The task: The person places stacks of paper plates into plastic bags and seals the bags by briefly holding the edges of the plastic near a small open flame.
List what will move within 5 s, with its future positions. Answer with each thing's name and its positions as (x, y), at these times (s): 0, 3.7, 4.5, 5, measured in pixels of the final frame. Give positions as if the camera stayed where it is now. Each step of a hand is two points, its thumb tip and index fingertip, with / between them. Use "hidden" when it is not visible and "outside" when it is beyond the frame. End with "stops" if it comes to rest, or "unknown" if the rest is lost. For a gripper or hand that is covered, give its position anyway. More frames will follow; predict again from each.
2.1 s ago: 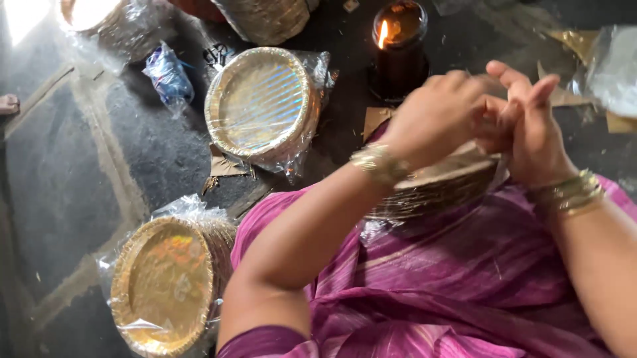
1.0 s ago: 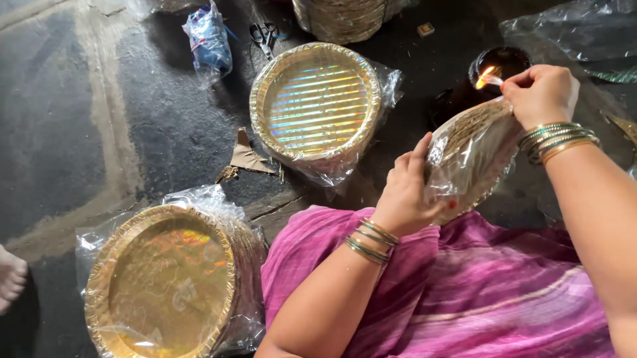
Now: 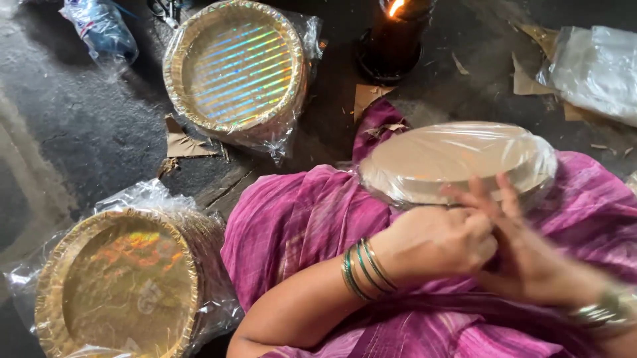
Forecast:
bagged stack of gold paper plates: (456, 164) (225, 84) stops
bagged stack of gold paper plates: (117, 288) (107, 284) (277, 283) (423, 160)
left hand: (478, 239)/(467, 235) (166, 290)/(149, 296) (205, 318)/(208, 309) (333, 205)/(315, 166)

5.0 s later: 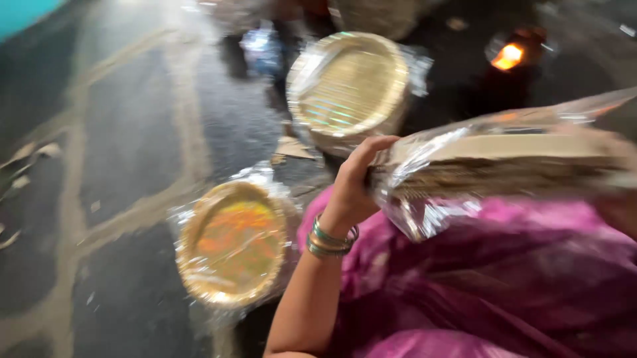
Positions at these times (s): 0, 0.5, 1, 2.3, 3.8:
bagged stack of gold paper plates: (498, 164) (480, 167) (517, 164) (476, 120) (473, 147)
left hand: (402, 179)/(396, 139) (418, 176)/(411, 138) (425, 197)/(408, 188) (458, 175)/(422, 113) (462, 136)/(449, 120)

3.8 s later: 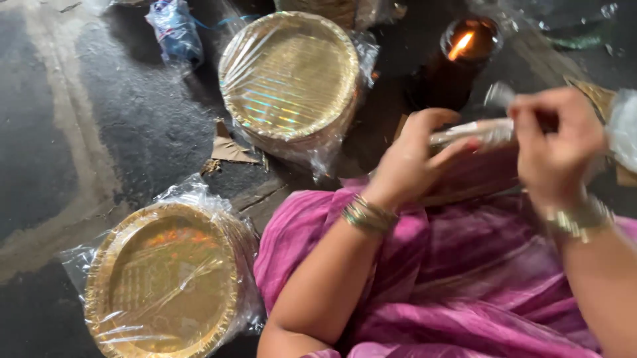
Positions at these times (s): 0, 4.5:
bagged stack of gold paper plates: (478, 159) (321, 85)
bagged stack of gold paper plates: (162, 283) (514, 150)
left hand: (468, 148)/(448, 128) (462, 175)/(430, 111)

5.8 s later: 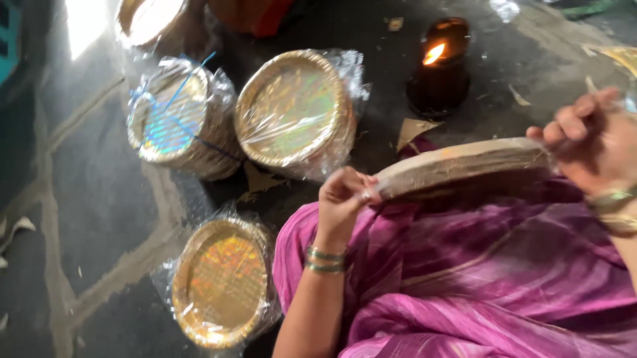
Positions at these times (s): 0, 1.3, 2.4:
bagged stack of gold paper plates: (463, 171) (441, 137) (488, 201)
left hand: (373, 193)/(361, 195) (436, 187)/(396, 129) (491, 283)/(491, 283)
right hand: (617, 100)/(588, 126) (477, 61)/(483, 60) (597, 210)/(583, 165)

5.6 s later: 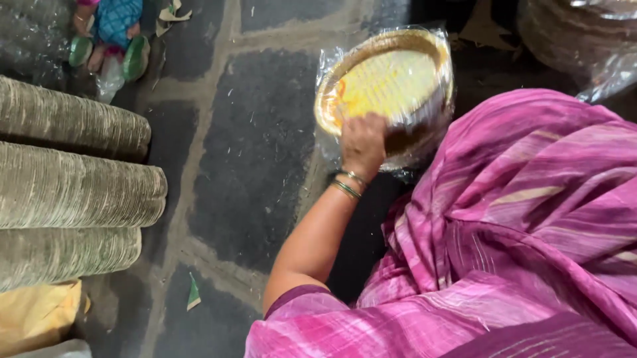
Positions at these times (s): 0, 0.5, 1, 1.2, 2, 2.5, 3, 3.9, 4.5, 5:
bagged stack of gold paper plates: (381, 92) (635, 239) outside outside outside outside outside outside outside outside
left hand: (380, 131)/(383, 122) (492, 173)/(482, 125) outside outside outside outside outside outside outside outside

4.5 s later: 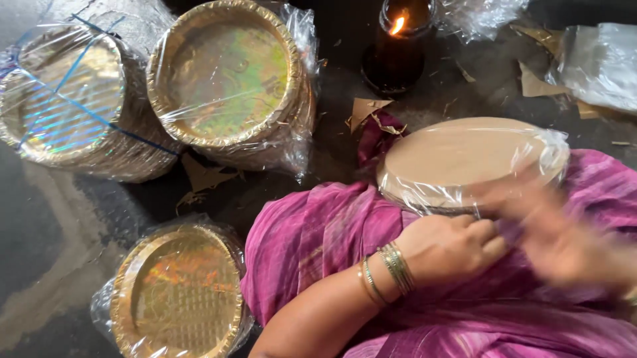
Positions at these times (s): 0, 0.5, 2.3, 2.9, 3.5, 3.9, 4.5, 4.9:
bagged stack of gold paper plates: (470, 164) (426, 140) (209, 69) hidden hidden hidden (199, 95) (199, 95)
bagged stack of gold paper plates: (179, 295) (179, 295) (179, 295) (170, 238) (228, 212) (313, 191) (398, 170) (416, 162)
left hand: (478, 250)/(487, 241) (395, 146)/(381, 129) (227, 107)/(183, 112) (230, 242)/(205, 238) (175, 288)/(142, 284) (288, 205)/(239, 179) (339, 185)/(331, 156) (344, 185)/(333, 174)
right hand: (524, 223)/(492, 188) (464, 75)/(465, 81) unknown

